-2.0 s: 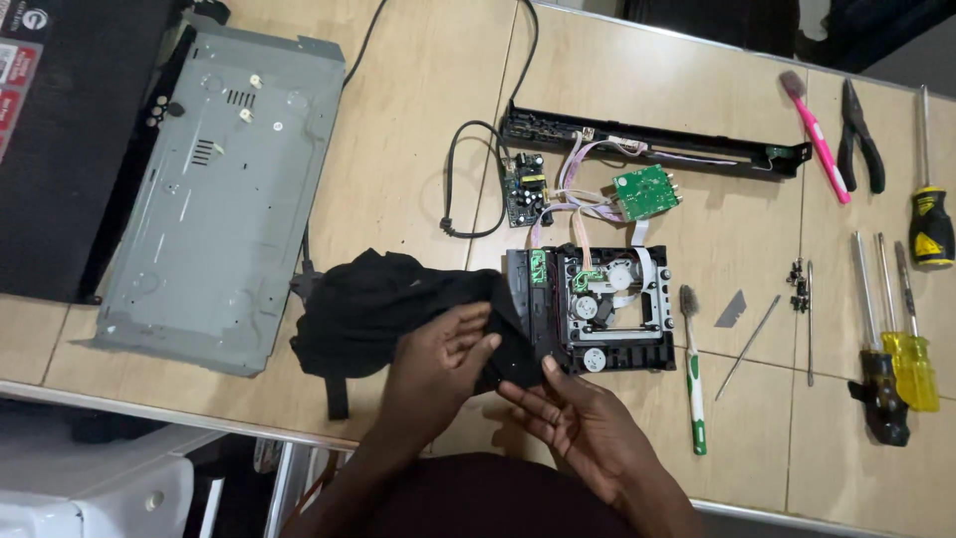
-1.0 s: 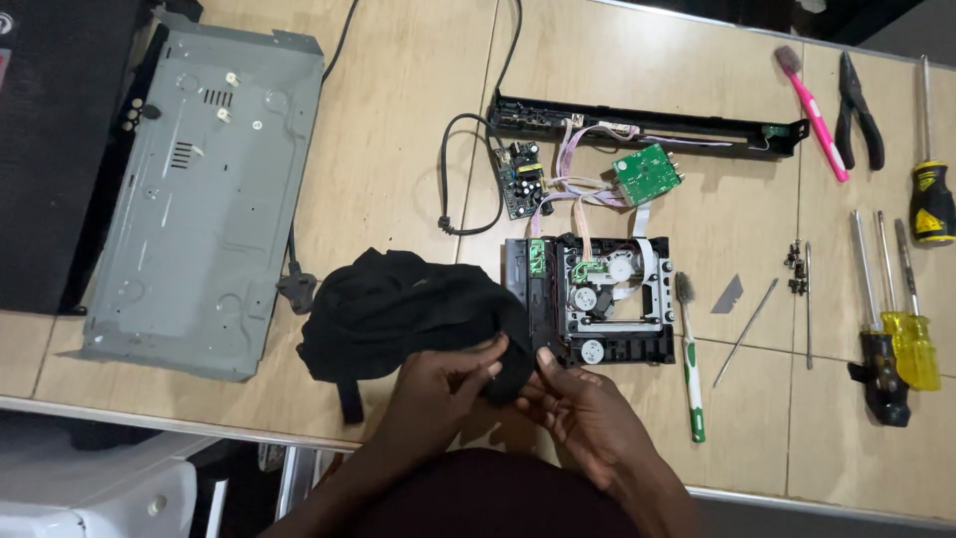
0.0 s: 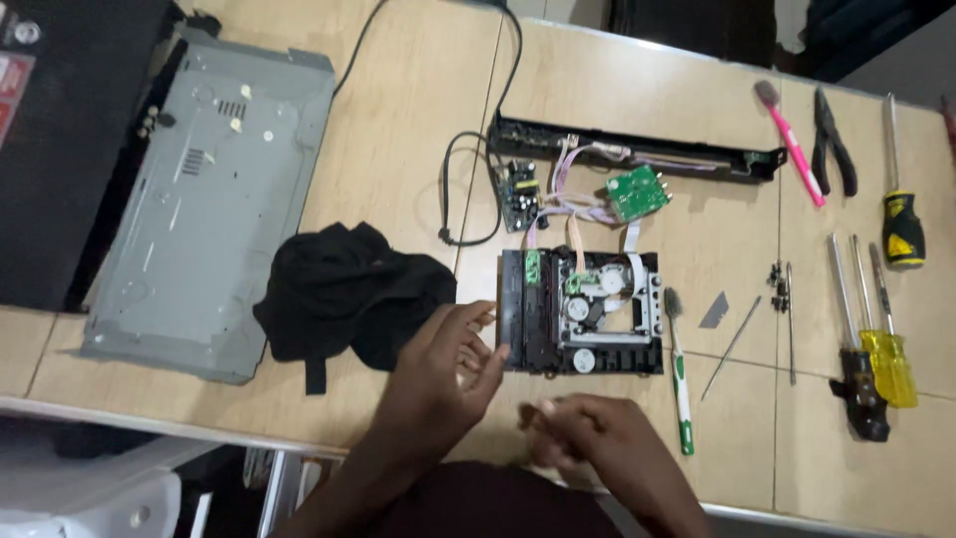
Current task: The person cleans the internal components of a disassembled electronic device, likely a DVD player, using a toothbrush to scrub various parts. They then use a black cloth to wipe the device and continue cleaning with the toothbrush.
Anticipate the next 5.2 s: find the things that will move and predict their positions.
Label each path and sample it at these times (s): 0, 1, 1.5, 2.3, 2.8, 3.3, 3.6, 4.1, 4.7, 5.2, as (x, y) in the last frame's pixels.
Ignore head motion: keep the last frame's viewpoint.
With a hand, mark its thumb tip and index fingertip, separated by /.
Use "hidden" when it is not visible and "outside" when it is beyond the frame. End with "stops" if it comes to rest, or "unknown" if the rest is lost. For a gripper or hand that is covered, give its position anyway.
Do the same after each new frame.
green and white toothbrush: (680, 372) (749, 339) (599, 237) (590, 248) (586, 262) (598, 287) (598, 287) (593, 286) (608, 262) (598, 232)
black disc drive mechanism: (581, 311) (563, 303) (530, 299) (536, 294) (532, 292) (534, 291) (534, 289) (537, 288) (542, 288) (534, 292)
left hand: (499, 349)/(490, 309) (507, 362)/(510, 294) (501, 374)/(493, 285) (508, 369)/(507, 289) (500, 365)/(496, 279) (502, 367)/(500, 283) (502, 364)/(500, 280) (504, 362)/(504, 284) (506, 362)/(491, 276) (498, 360)/(493, 279)
right hand: (548, 393)/(553, 441) (755, 366)/(770, 363) (602, 255)/(614, 229) (603, 223)/(592, 241) (591, 253)/(582, 266) (602, 274)/(594, 293) (603, 275)/(592, 288) (591, 285)/(583, 301) (608, 255)/(599, 258) (590, 218)/(585, 218)

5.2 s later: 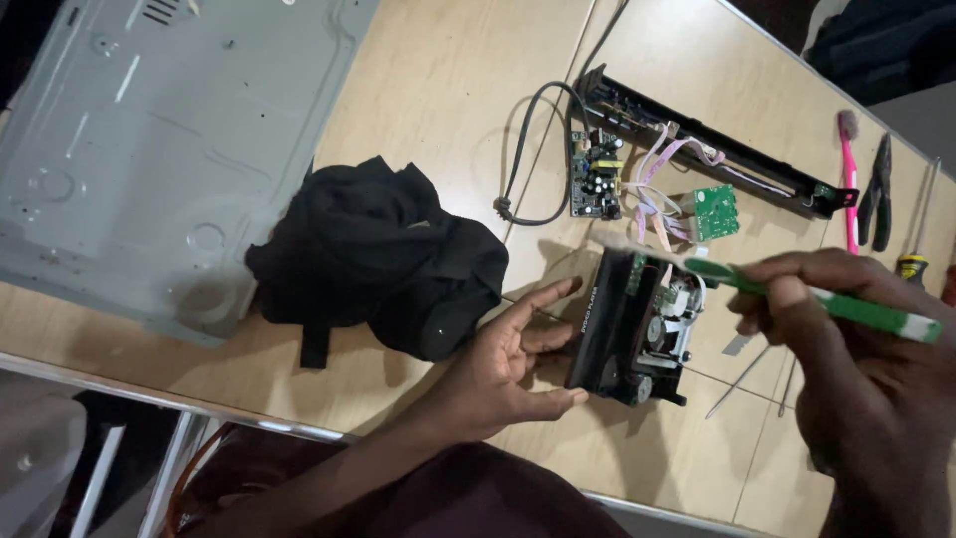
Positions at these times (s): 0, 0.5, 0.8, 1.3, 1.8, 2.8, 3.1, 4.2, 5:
black cloth: (376, 259) (376, 259) (376, 259) (376, 259) (376, 259) (498, 347) (423, 357) (432, 314) (436, 288)
green and white toothbrush: (759, 285) (755, 285) (742, 307) (846, 453) (793, 464) (814, 447) stops
black disc drive mechanism: (635, 324) (635, 324) (641, 323) (673, 334) (655, 334) (623, 391) (669, 330) stops
left hand: (579, 397)/(570, 286) (585, 400)/(589, 306) (584, 399)/(586, 302) (591, 400)/(588, 302) (578, 396)/(559, 298) (580, 398)/(584, 366) (615, 392)/(603, 353) (572, 386)/(600, 344) (501, 291)/(509, 357)
right hand: (781, 278)/(759, 269) (772, 284)/(746, 277) (763, 303)/(736, 295) (911, 470)/(889, 450) (782, 488)/(792, 490) (709, 526)/(680, 429) outside/(459, 507) (622, 382)/(654, 347) (640, 377)/(641, 354)

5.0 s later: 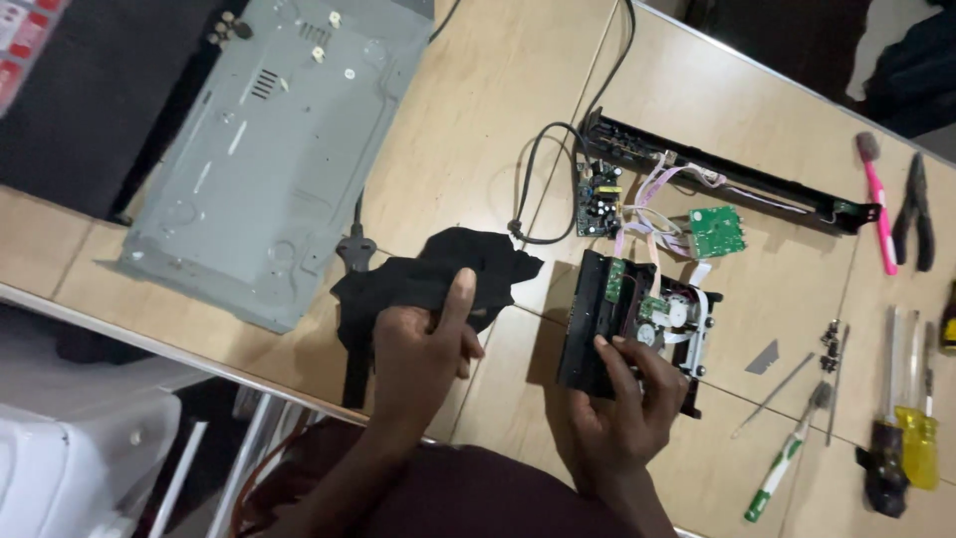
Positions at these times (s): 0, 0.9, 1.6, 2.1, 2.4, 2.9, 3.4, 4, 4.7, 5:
black cloth: (426, 284) (465, 298) (464, 293) (473, 276) (481, 287) (470, 276) (488, 281) (469, 290) (464, 310) (458, 318)
black disc drive mechanism: (635, 332) (645, 329) (642, 323) (642, 323) (650, 322) (646, 324) (641, 325) (654, 339) (643, 344) (634, 345)
left hand: (471, 282)/(483, 341) (546, 354)/(551, 360) (589, 327)/(584, 327) (605, 255)/(596, 249) (596, 335)/(590, 334) (610, 247)/(604, 243) (584, 342)/(572, 329) (599, 261)/(583, 254) (569, 316)/(550, 305) (566, 335)/(544, 322)
right hand: (606, 367)/(601, 343) (601, 358)/(622, 343) (610, 351)/(617, 336) (620, 351)/(621, 334) (620, 348)/(625, 336) (618, 354)/(623, 339) (612, 365)/(615, 337) (608, 378)/(617, 348) (597, 404)/(597, 365) (590, 391)/(590, 381)

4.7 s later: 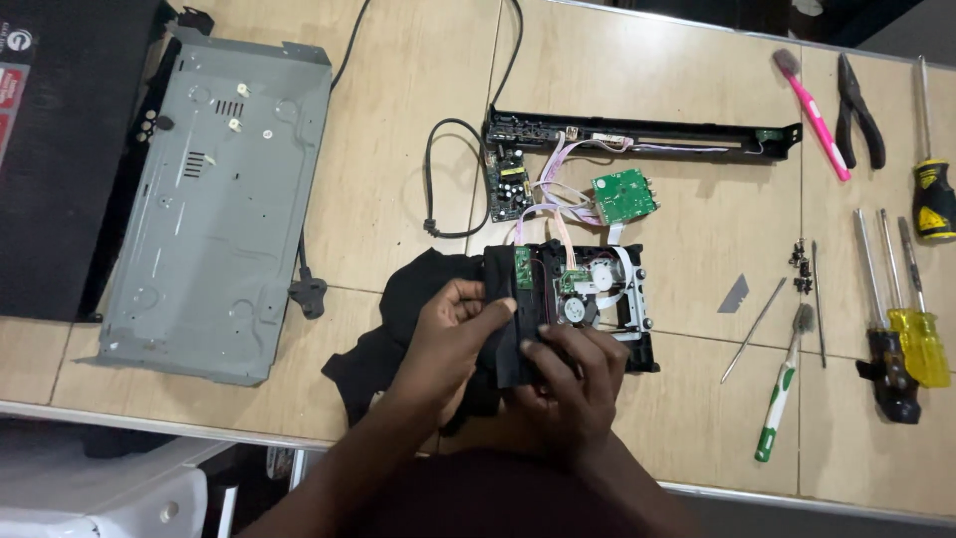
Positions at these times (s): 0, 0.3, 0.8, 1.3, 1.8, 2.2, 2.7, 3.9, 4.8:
black cloth: (411, 321) (407, 330) (449, 316) (429, 298) (420, 302) (420, 322) (423, 322) (365, 308) (365, 308)
left hand: (507, 302)/(490, 297) (509, 321)/(488, 314) (433, 237)/(449, 247) (484, 310)/(478, 315) (500, 291)/(491, 303) (505, 367)/(491, 366) (498, 356)/(473, 390) (494, 352)/(478, 305) (504, 317)/(500, 270)
right hand: (528, 379)/(527, 341) (529, 368)/(528, 359) (530, 365)/(528, 355) (535, 362)/(525, 353) (536, 354)/(527, 352) (552, 369)/(535, 351) (542, 364)/(532, 351) (529, 351)/(525, 345) (699, 368)/(679, 348)

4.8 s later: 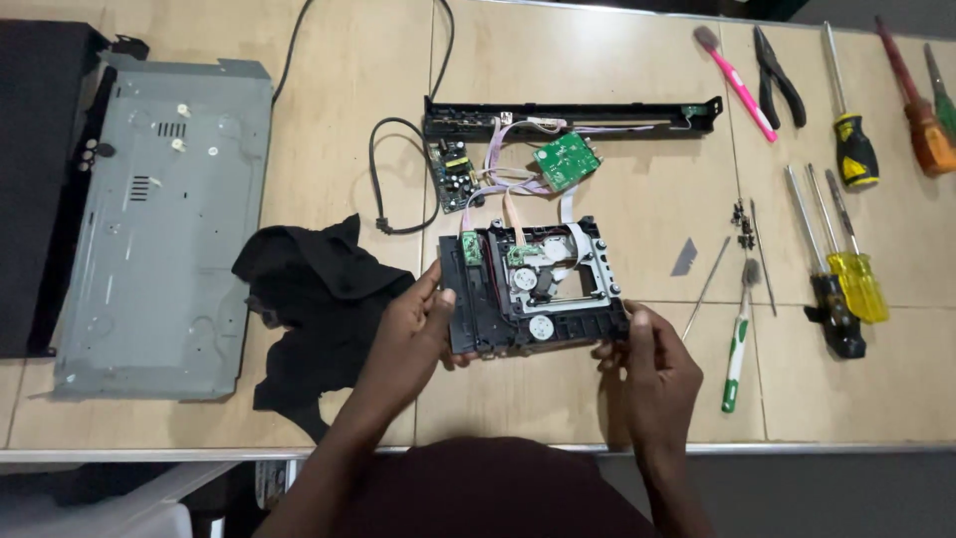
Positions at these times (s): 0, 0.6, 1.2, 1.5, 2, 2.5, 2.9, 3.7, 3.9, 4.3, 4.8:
green and white toothbrush: (739, 336) (739, 336) (739, 336) (739, 336) (740, 326) (748, 331) (790, 330) (623, 339) (583, 317) (583, 305) (597, 306)
black disc drive mechanism: (533, 288) (539, 285) (549, 283) (551, 284) (546, 275) (548, 266) (541, 268) (550, 258) stops
left hand: (452, 293)/(449, 252) (457, 278)/(461, 266) (491, 278)/(498, 283) (477, 280)/(501, 263) (474, 275)/(494, 267) (472, 259)/(503, 256) (439, 248)/(503, 250) (484, 253)/(506, 260) (493, 258)/(516, 263) (493, 258)/(531, 259) (494, 258)/(539, 260)
right hand: (643, 320)/(626, 306) (658, 298)/(636, 302) (669, 295)/(645, 311) (668, 298)/(648, 305) (749, 326)/(741, 326) (747, 343)/(757, 340) (777, 338)/(793, 341) (657, 355)/(662, 332) (632, 320)/(629, 304) (622, 300)/(620, 299) (638, 308)/(641, 300)

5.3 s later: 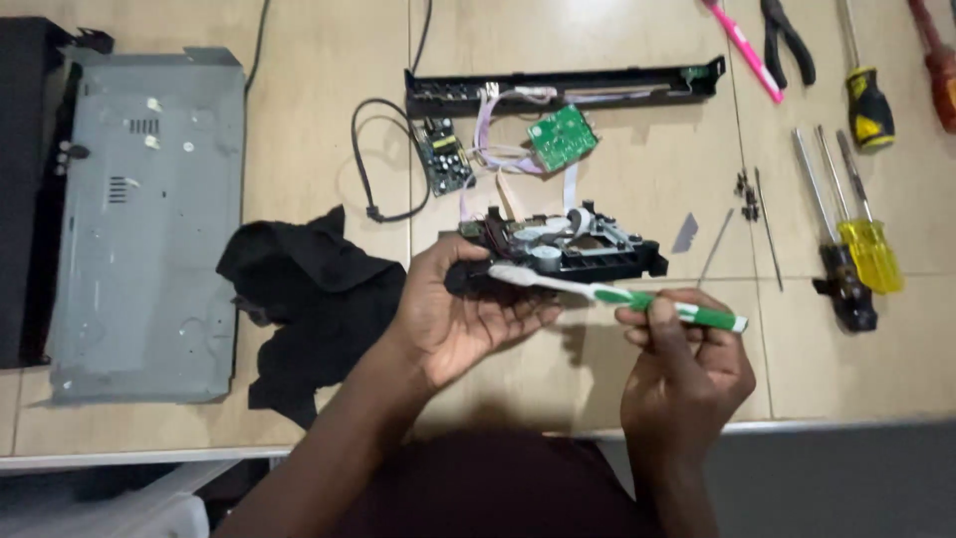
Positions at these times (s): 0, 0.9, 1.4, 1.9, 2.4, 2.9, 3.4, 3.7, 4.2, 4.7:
green and white toothbrush: (615, 296) (614, 288) (630, 299) (557, 360) (529, 361) (531, 329) (539, 361) (617, 367) (682, 299) (654, 280)
left hand: (485, 253)/(531, 248) (481, 247)/(516, 249) (481, 247)/(520, 248) (494, 237)/(531, 244) (497, 248)/(546, 261) (498, 249)/(549, 254) (491, 244)/(552, 251) (485, 232)/(552, 245) (482, 245)/(543, 248) (491, 245)/(547, 241)
right hand: (652, 301)/(654, 296) (642, 300)/(645, 294) (669, 313)/(674, 307) (563, 387)/(571, 372) (533, 386)/(533, 371) (534, 375)/(530, 364) (554, 399)/(549, 384) (640, 378)/(630, 357) (757, 280)/(729, 286) (729, 266)/(712, 275)

